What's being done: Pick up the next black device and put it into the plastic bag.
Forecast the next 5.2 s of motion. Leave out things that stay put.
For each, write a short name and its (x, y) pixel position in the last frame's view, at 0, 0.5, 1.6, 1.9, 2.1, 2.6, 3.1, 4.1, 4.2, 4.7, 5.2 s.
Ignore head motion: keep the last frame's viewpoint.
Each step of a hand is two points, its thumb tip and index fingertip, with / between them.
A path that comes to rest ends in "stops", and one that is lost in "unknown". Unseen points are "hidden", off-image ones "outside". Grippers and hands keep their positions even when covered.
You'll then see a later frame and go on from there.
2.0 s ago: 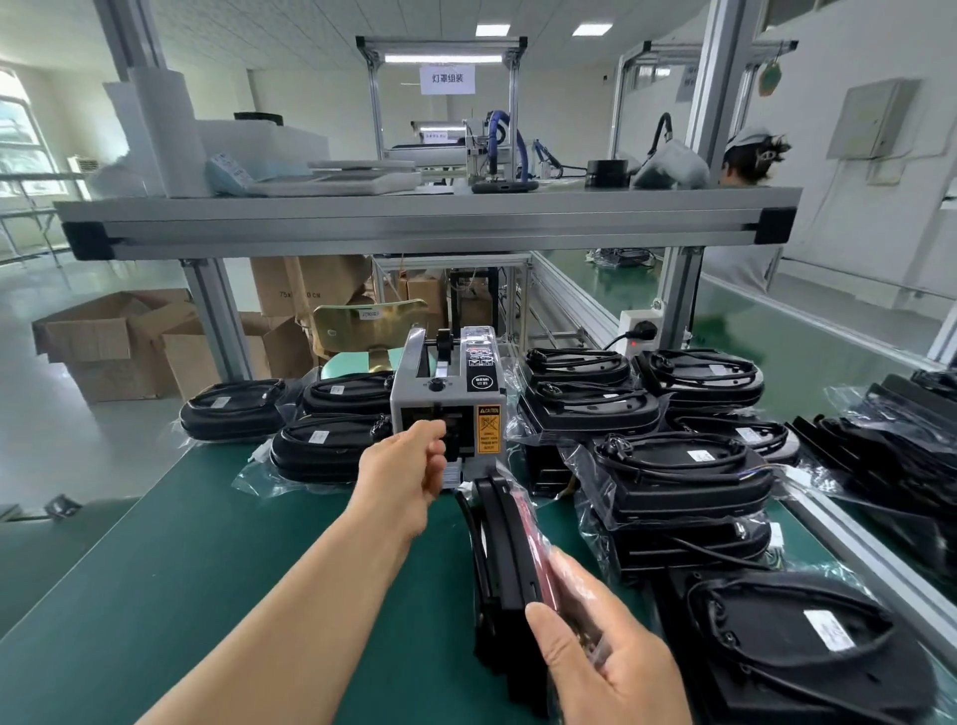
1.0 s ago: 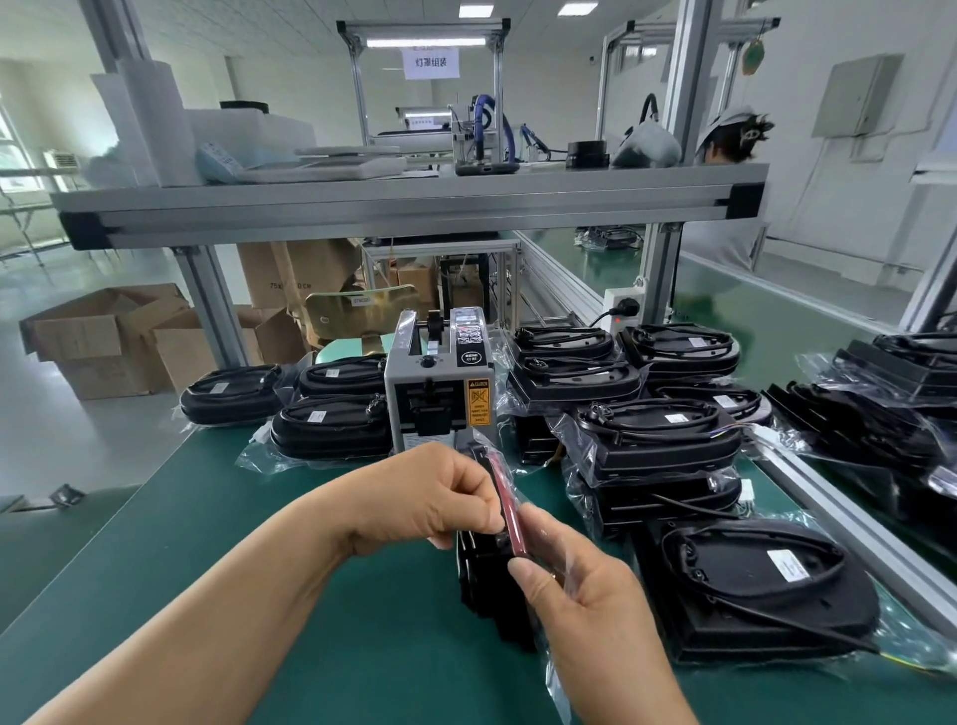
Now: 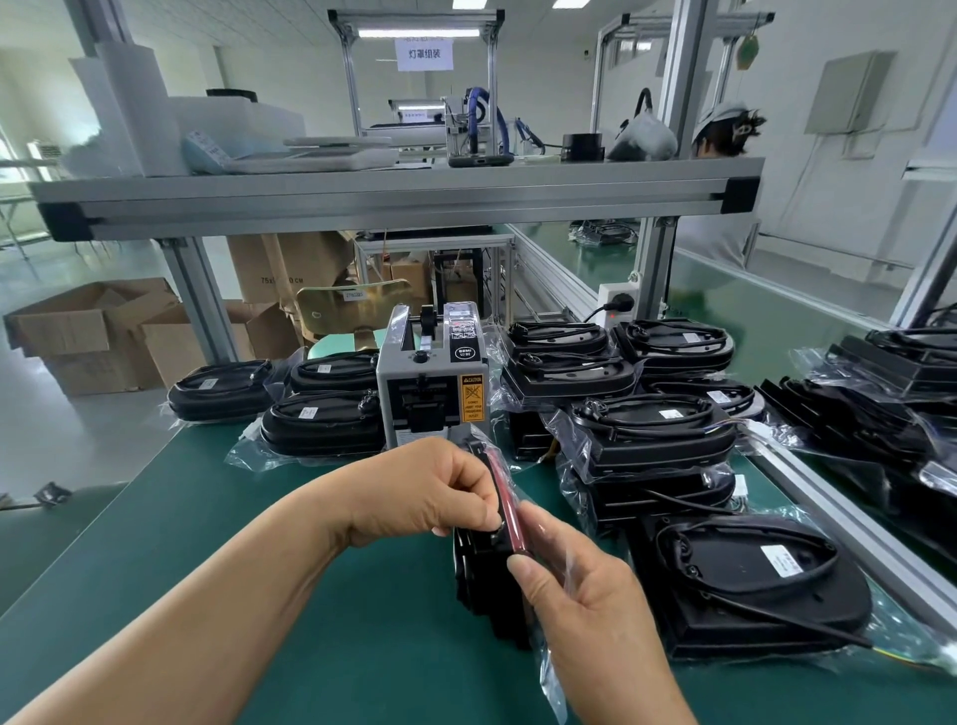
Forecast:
left hand: (497, 524)/(486, 531) (502, 525)/(491, 531) (505, 524)/(493, 529) (507, 524)/(495, 529) (511, 524)/(495, 529) (506, 522)/(493, 528) (507, 525)/(493, 531) (503, 526)/(488, 528) (504, 526)/(490, 530) (523, 518)/(492, 501) (527, 537)/(486, 516)
right hand: (506, 560)/(501, 503) (506, 561)/(500, 502) (508, 566)/(500, 515) (509, 567)/(505, 510) (510, 563)/(504, 511) (509, 565)/(496, 515) (508, 567)/(502, 512) (510, 568)/(503, 512) (512, 567)/(502, 513) (513, 568)/(504, 510) (465, 457)/(492, 423)

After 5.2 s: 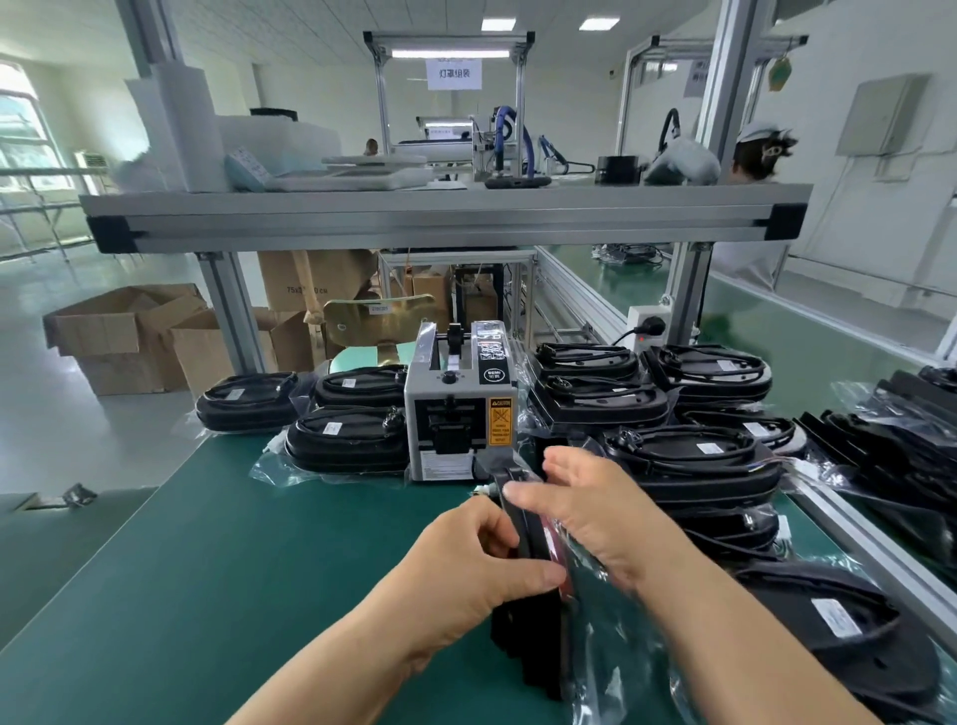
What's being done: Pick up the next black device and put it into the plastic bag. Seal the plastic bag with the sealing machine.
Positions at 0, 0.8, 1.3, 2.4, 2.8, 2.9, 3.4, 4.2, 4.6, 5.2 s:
left hand: (566, 580)/(519, 552) (448, 420)/(445, 424) (526, 474)/(518, 477) (519, 472)/(510, 477) (522, 467)/(512, 479) (520, 467)/(514, 479) (517, 467)/(511, 476) (520, 466)/(504, 467) (527, 468)/(509, 466) (502, 463)/(500, 467)
right hand: (498, 488)/(523, 450) (524, 467)/(532, 445) (527, 472)/(498, 466) (527, 470)/(500, 472) (529, 469)/(502, 475) (529, 466)/(502, 470) (526, 465)/(500, 473) (529, 465)/(504, 478) (531, 471)/(503, 479) (504, 554)/(524, 453)

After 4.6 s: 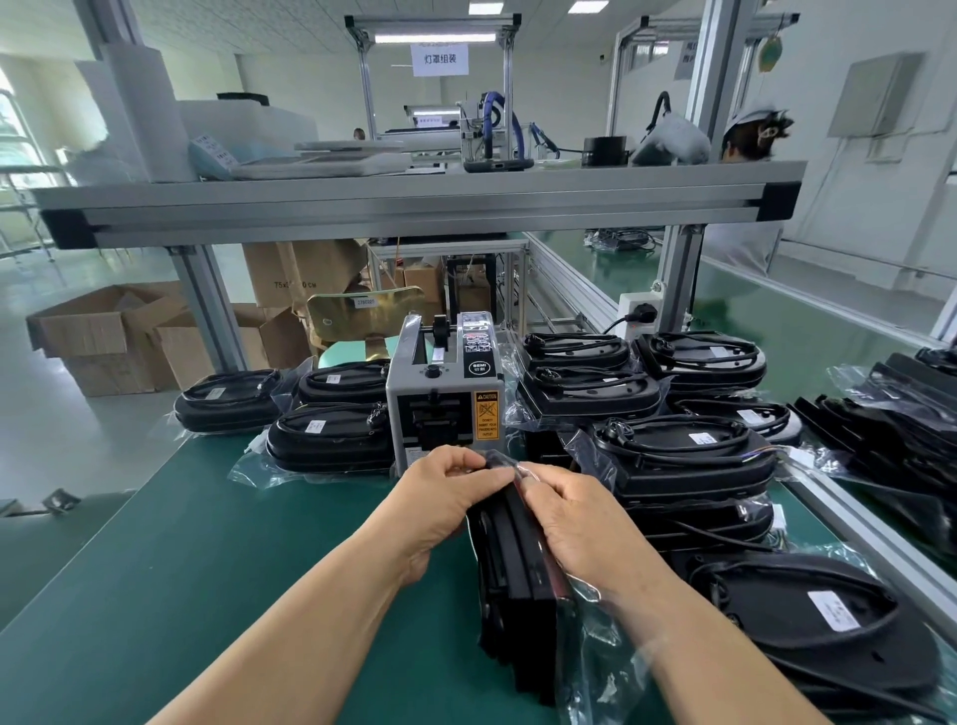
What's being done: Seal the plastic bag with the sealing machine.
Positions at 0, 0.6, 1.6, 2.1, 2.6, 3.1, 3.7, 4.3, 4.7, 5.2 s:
black oval lamp with red lens in plastic bag: (519, 577) (536, 586) (152, 470) (190, 445) (195, 452) stops
black oval lamp with white connector in plastic bag: (808, 629) (808, 629) (808, 629) (808, 629) (808, 629) (808, 629) (808, 629) (812, 633) (600, 581) (475, 533)
left hand: (513, 465)/(494, 464) (487, 460)/(485, 465) (98, 449)/(123, 483) (155, 429)/(177, 460) (153, 439)/(122, 467) (209, 480)/(204, 476) (747, 539)/(718, 505) outside/(772, 548) (629, 710)/(561, 560) (492, 605)/(425, 549)
right hand: (516, 469)/(487, 479) (488, 556)/(509, 449) (159, 510)/(216, 454) (193, 480)/(232, 428) (195, 496)/(224, 444) (287, 484)/(310, 429) (841, 567)/(843, 501) (928, 600)/(910, 603) (887, 492)/(770, 475) (411, 569)/(450, 489)

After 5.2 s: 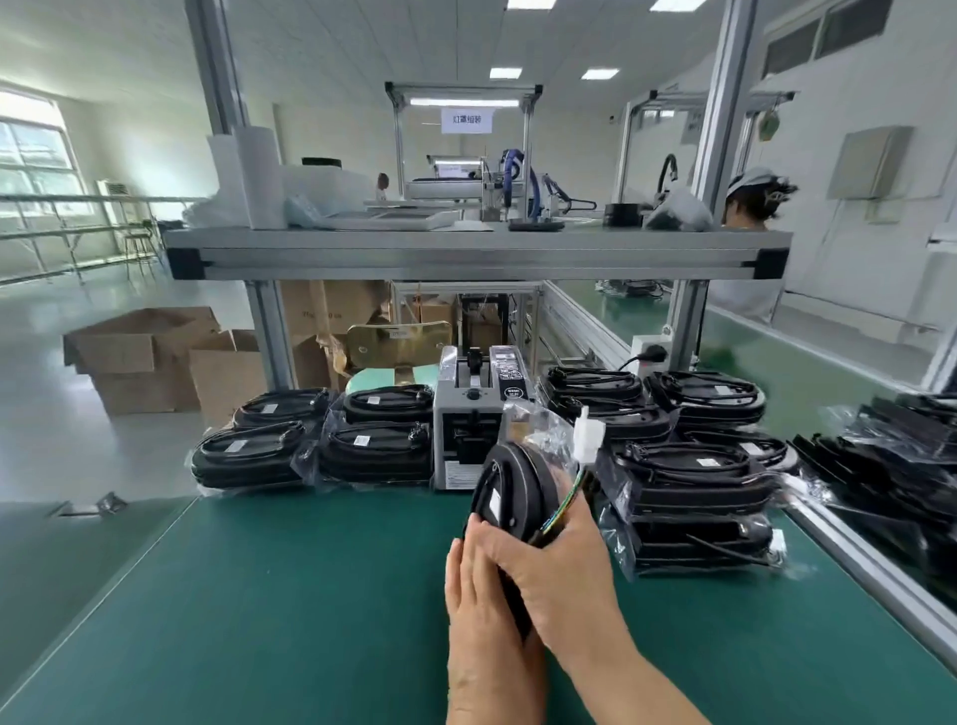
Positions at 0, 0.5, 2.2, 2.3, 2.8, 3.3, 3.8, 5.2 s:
black oval lamp with white connector in plastic bag: (519, 523) (529, 553) (554, 529) (557, 526) (548, 532) stops
left hand: (533, 584)/(473, 539) (496, 449)/(463, 424) unknown
right hand: (473, 543)/(504, 481) (515, 567)/(514, 483) (532, 545)/(560, 472) (537, 541)/(566, 469) (528, 547)/(543, 487) (527, 548)/(544, 476) (527, 547)/(542, 479) (526, 552)/(536, 499)

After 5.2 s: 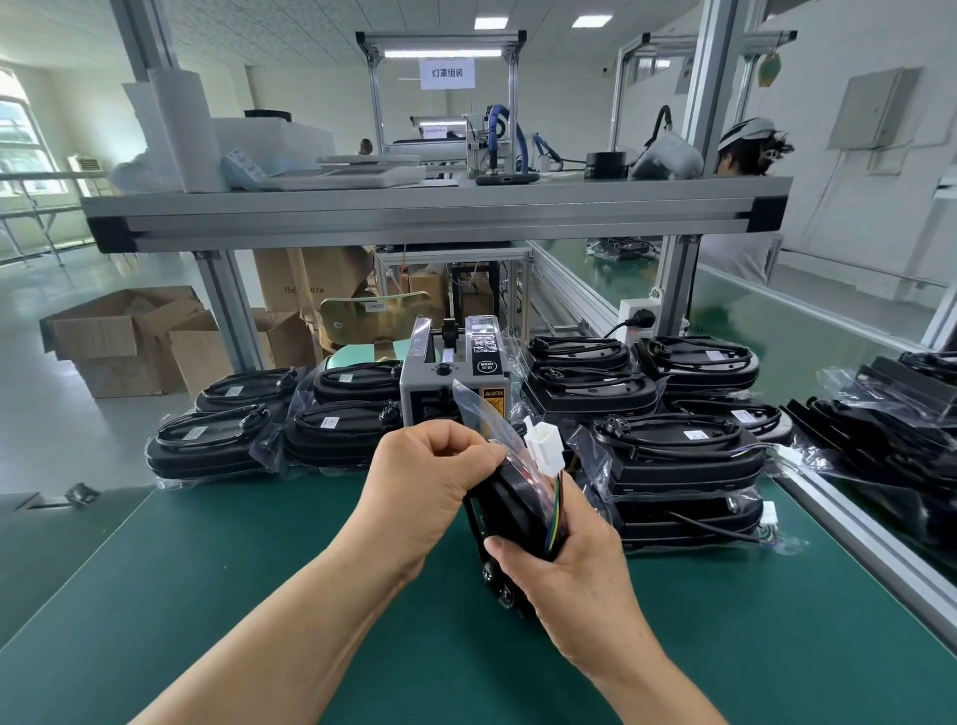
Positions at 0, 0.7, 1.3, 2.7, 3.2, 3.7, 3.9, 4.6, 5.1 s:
black oval lamp with white connector in plastic bag: (513, 516) (512, 518) (514, 523) (512, 543) (509, 531) (514, 528) (516, 527) (515, 534) (515, 535)
left hand: (504, 448)/(494, 462) (499, 457)/(484, 451) (519, 456)/(481, 451) (546, 646)/(502, 613) (441, 418)/(437, 421) (442, 409)/(436, 411) (498, 462)/(484, 475) (531, 499)/(518, 509) (536, 499)/(519, 508)
right hand: (491, 545)/(501, 487) (486, 552)/(494, 486) (490, 550)/(495, 487) (517, 568)/(532, 509) (519, 550)/(525, 493) (525, 552)/(533, 493) (521, 553)/(530, 500) (522, 550)/(528, 499) (521, 548)/(527, 492)

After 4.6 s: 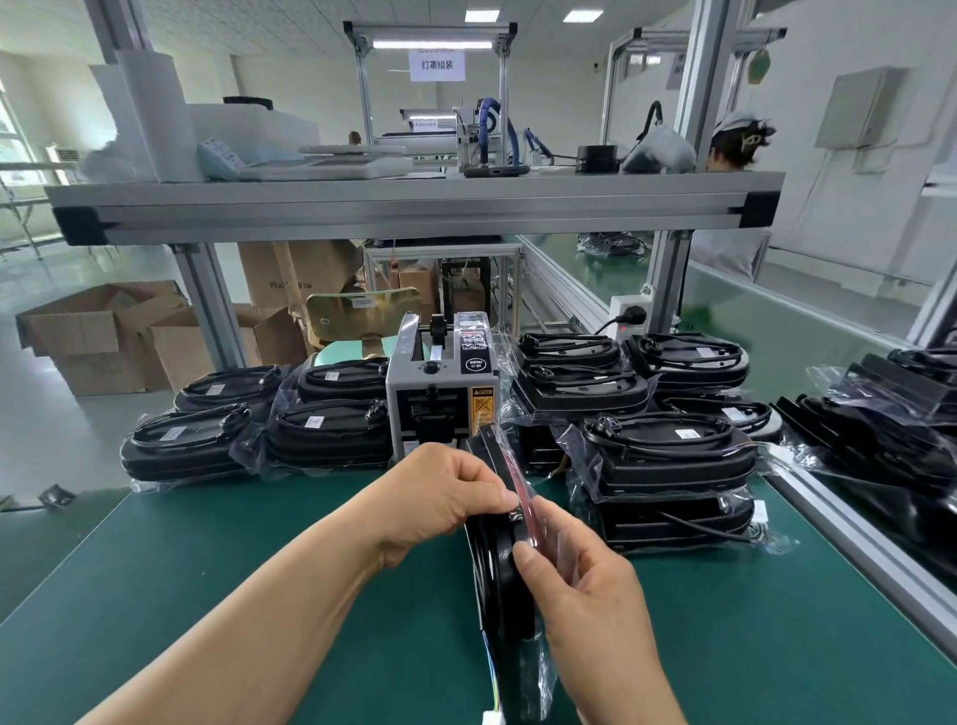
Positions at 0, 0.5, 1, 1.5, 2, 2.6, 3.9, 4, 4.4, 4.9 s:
left hand: (521, 502)/(506, 512) (525, 501)/(508, 511) (525, 505)/(503, 507) (526, 519)/(500, 486) (505, 510)/(497, 487) (455, 454)/(453, 461) (484, 429)/(476, 435) stops
right hand: (511, 555)/(517, 502) (510, 553)/(516, 495) (509, 554)/(518, 500) (510, 556)/(514, 505) (506, 564)/(510, 503) (488, 445)/(506, 464) (484, 440)/(474, 461) (487, 450)/(471, 467) stops

